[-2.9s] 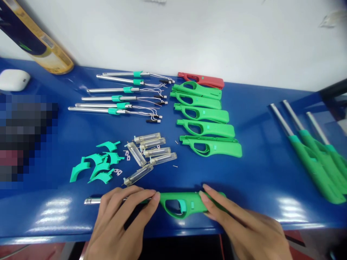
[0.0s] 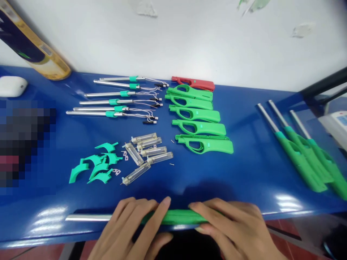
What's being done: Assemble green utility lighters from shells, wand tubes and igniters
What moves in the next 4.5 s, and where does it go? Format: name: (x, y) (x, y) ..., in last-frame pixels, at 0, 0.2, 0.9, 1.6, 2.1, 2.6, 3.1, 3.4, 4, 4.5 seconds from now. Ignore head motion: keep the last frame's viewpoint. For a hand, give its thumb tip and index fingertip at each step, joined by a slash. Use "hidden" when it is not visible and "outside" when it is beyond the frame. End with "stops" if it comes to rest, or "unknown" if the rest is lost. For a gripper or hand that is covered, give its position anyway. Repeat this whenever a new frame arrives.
green utility lighter: (157, 217) (153, 212) (142, 210) (140, 210) (140, 208) (139, 209) (139, 208) (139, 210) stops
small metal screw: (172, 164) (172, 164) (175, 167) (199, 179) (216, 187) (206, 194) (193, 189) (194, 186) hidden hidden
right hand: (207, 221)/(188, 208) (195, 209)/(181, 193) (183, 164)/(180, 168) (210, 199)/(206, 193) (221, 187)/(221, 185) (213, 199)/(209, 194) (198, 195)/(194, 188) (193, 198)/(192, 186) (195, 194)/(187, 186) (192, 188)/(187, 190)

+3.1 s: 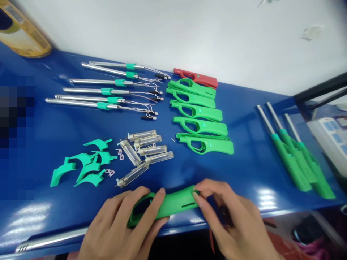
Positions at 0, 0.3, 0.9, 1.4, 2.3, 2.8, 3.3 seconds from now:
right hand: (200, 198)/(197, 191) (196, 201)/(192, 187) (196, 196)/(188, 189) (193, 191)/(187, 192) (197, 198)/(199, 203) (193, 195)/(200, 199) (193, 190)/(199, 195)

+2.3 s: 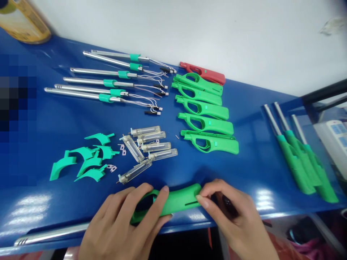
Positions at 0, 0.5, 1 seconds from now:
right hand: (200, 197)/(202, 202) (196, 194)/(203, 198) (196, 189)/(202, 194)

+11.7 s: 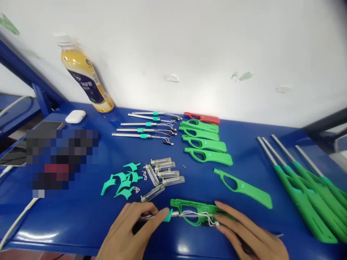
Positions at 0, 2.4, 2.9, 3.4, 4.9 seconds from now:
metal wand tube with wired igniter: (165, 215) hidden hidden (163, 219) (159, 218)

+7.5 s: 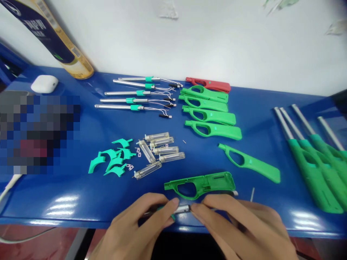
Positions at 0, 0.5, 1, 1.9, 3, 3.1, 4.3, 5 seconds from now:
left hand: (157, 220)/(178, 205) (157, 220)/(179, 205) (143, 223)/(176, 208) (148, 222)/(180, 207) (154, 217)/(183, 206) (154, 218)/(184, 206) (156, 220)/(182, 208) (149, 225)/(184, 210)
right hand: (221, 223)/(196, 212) (213, 228)/(195, 209) (215, 215)/(194, 207) (214, 214)/(196, 208) (224, 207)/(201, 206) (222, 207)/(200, 206) (218, 210)/(194, 204) (217, 219)/(195, 205)

